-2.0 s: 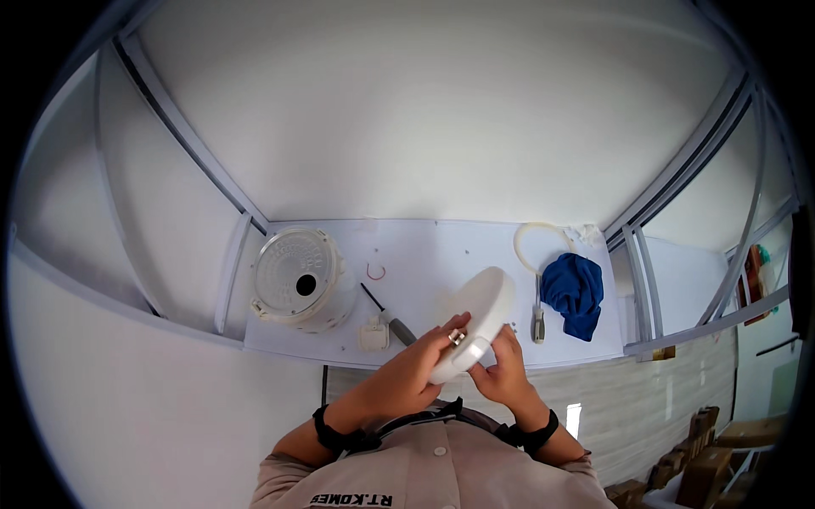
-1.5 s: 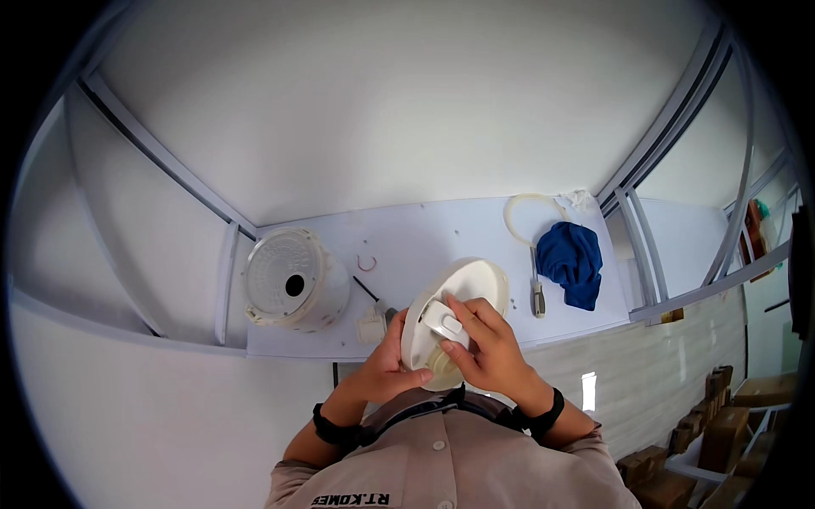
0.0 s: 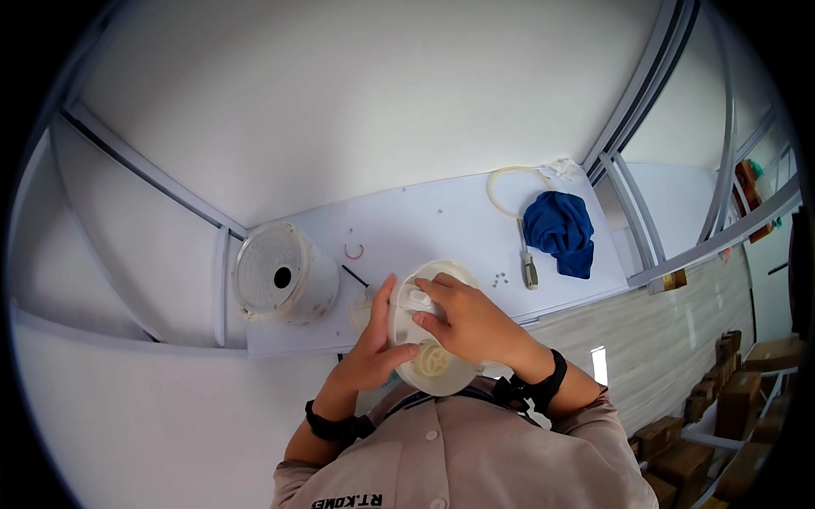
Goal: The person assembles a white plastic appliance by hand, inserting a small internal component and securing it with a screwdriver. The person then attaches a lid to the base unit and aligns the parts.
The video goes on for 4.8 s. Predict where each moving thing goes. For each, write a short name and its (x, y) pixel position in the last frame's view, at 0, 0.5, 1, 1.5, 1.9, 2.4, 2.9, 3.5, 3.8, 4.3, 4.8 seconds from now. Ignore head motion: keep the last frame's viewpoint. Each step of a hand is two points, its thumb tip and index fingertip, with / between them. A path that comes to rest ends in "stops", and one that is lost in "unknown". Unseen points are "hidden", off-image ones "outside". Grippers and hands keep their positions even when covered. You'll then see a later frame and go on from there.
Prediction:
round white plastic lid: (437, 328) (434, 340) (437, 340) (439, 339) (439, 339) (423, 318) (412, 291) (410, 282) (417, 308) (416, 313) (416, 320)
white plastic lid handle: (422, 302) (430, 296) (431, 296) (454, 300) (455, 300) (518, 302) (480, 316) (433, 327) (436, 286) stops
left hand: (416, 349)/(393, 276) (424, 349)/(404, 278) (414, 346)/(406, 279) (412, 355)/(418, 297) (407, 356)/(415, 303) (370, 323)/(371, 292) (395, 281)/(368, 256) (387, 322)/(375, 267) (400, 345)/(401, 283) (408, 354)/(412, 295) (414, 359)/(423, 300)
right hand: (422, 320)/(417, 284) (426, 308)/(415, 289) (427, 306)/(423, 282) (447, 314)/(441, 289) (454, 314)/(444, 289) (492, 324)/(500, 270) (457, 336)/(462, 297) (431, 338)/(422, 308) (440, 302)/(439, 266) (428, 304)/(434, 268) (428, 300)/(434, 270)

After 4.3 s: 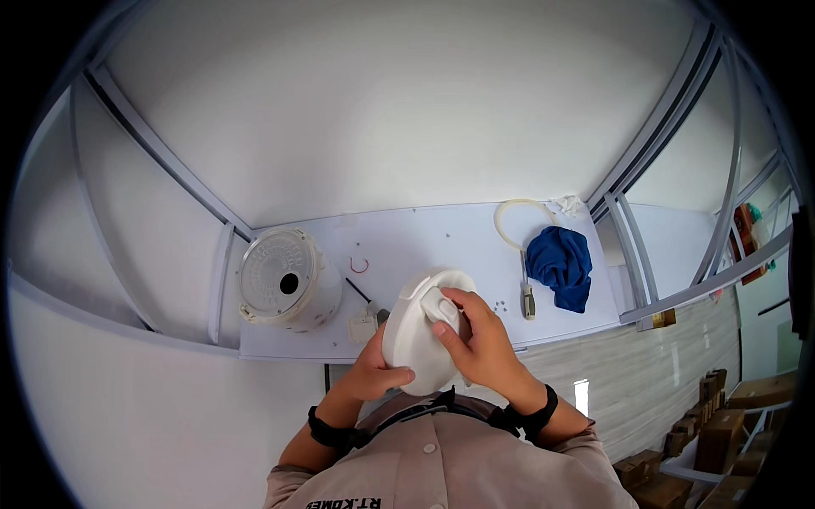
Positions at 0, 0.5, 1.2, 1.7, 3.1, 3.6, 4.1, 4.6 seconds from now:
white plastic lid handle: (444, 314) (445, 314) (453, 315) (455, 334) (432, 339) (429, 350) stops
left hand: (410, 373)/(418, 315) (417, 378)/(430, 321) (427, 375)/(434, 311) (401, 335)/(416, 295) (382, 362)/(372, 313) (380, 373)/(377, 315) (378, 380)/(375, 323) (385, 385)/(380, 329)
right hand: (437, 326)/(445, 292) (436, 323)/(444, 294) (446, 319)/(454, 290) (440, 295)/(445, 276) (484, 380)/(486, 326) (481, 376)/(481, 336) (477, 376)/(478, 351) (480, 376)/(484, 343)

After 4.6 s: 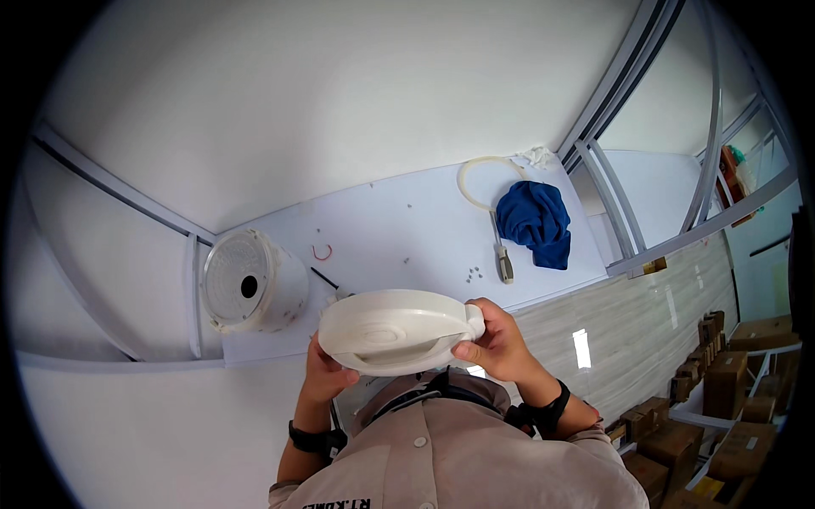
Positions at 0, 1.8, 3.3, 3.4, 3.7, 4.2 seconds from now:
round white plastic lid: (397, 330) (391, 305) (438, 340) (439, 343) (447, 346) (413, 305)
white plastic lid handle: (401, 338) (394, 333) hidden hidden hidden (442, 299)
left hand: (357, 377)/(347, 318) (358, 353)/(353, 306) (370, 366)/(375, 336) (359, 354)/(362, 331) (354, 339)/(358, 323) (369, 380)/(374, 338)
right hand: (453, 357)/(453, 320) (442, 322)/(464, 270) (449, 330)/(435, 298) (444, 336)/(431, 302) (466, 330)/(437, 308) (474, 290)/(430, 289)

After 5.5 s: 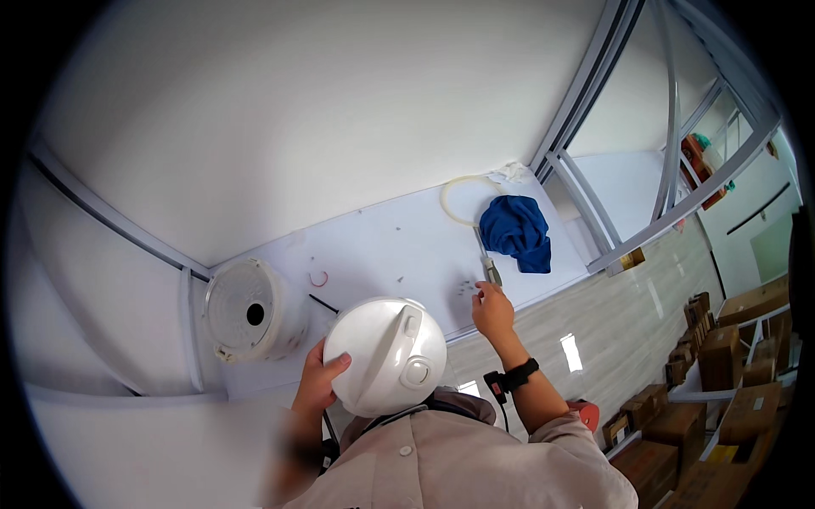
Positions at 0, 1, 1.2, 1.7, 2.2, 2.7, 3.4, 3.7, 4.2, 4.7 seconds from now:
round white plastic lid: (385, 356) (375, 344) (386, 327) (412, 327) (384, 332) (396, 342) (407, 351) (407, 352) (412, 353) (424, 353)
white plastic lid handle: (391, 358) (374, 344) (369, 328) (387, 328) hidden hidden hidden hidden hidden hidden
left hand: (348, 355)/(349, 333) (331, 348)/(336, 329) (338, 331)/(352, 313) (380, 327)/(372, 297) (350, 321)/(364, 317) (362, 365)/(361, 311) (373, 380)/(379, 313) (377, 381)/(381, 313) (389, 370)/(389, 315) (397, 343)/(396, 329)
right hand: (475, 298)/(477, 286) (464, 284)/(466, 284) (455, 288)/(454, 285) (450, 315)/(450, 303) (385, 370)/(382, 361) (401, 364)/(383, 356) (390, 344)/(387, 338) (391, 341)/(388, 339) (393, 340)/(396, 337) (401, 342)/(398, 334)

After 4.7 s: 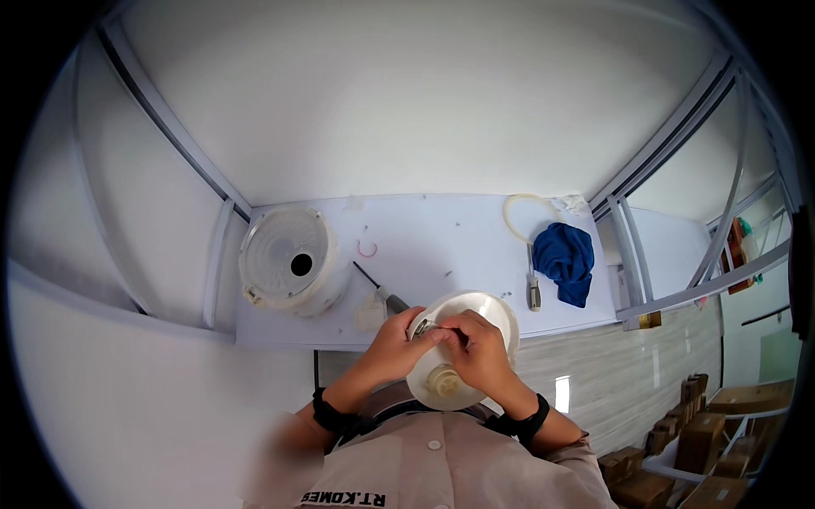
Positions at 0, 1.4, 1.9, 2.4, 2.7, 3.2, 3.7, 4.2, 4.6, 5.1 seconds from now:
round white plastic lid: (461, 350) (438, 346) (442, 348) (440, 350) (433, 353) (448, 359) (448, 369) (452, 363) stops
small metal screw: (438, 327) hidden (408, 328) hidden hidden hidden hidden hidden hidden hidden
left hand: (439, 333)/(439, 319) (405, 329)/(409, 321) (409, 332)/(411, 323) (414, 338)/(416, 324) (403, 346)/(404, 331) (420, 355)/(420, 339) (419, 366)/(419, 349) (425, 363)/(426, 341) (428, 355)/(429, 342) (428, 351)/(430, 338)
right hand: (445, 332)/(444, 324) (460, 346)/(458, 333) (420, 338)/(417, 331) (454, 318)/(457, 311) (476, 316)/(478, 313) (498, 304)/(500, 304) (476, 321)/(478, 317) (435, 355)/(431, 349) (436, 353)/(431, 346) (443, 358)/(431, 347)

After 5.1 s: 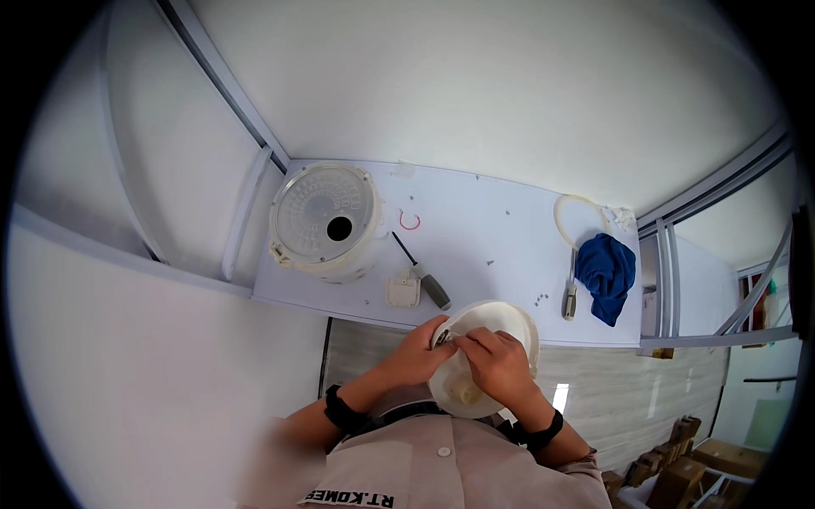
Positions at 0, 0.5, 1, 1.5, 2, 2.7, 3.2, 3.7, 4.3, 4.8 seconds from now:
round white plastic lid: (483, 358) (484, 359) (483, 360) (481, 363) (474, 359) (470, 342) (462, 335) (468, 330) (469, 328) (459, 333)
gray-handled screwdriver with silver shaft: (570, 295) (570, 295) (570, 295) (570, 295) (570, 295) (568, 293) (597, 308) (524, 363) (520, 360) (573, 305)
left hand: (457, 343)/(461, 329) (457, 341)/(460, 326) (454, 344)/(458, 329) (452, 345)/(456, 332) (449, 341)/(449, 329) (438, 326)/(440, 313) (435, 320)/(432, 301) (442, 313)/(437, 296) (443, 312)/(439, 293) (432, 317)/(427, 296)
right hand: (472, 353)/(462, 341) (471, 350)/(460, 344) (466, 347)/(465, 341) (464, 350)/(462, 345) (510, 331)/(512, 323) (558, 309)/(576, 294) (598, 328)/(604, 307) (538, 381)/(536, 360) (536, 382)/(533, 359) (575, 321)/(582, 306)

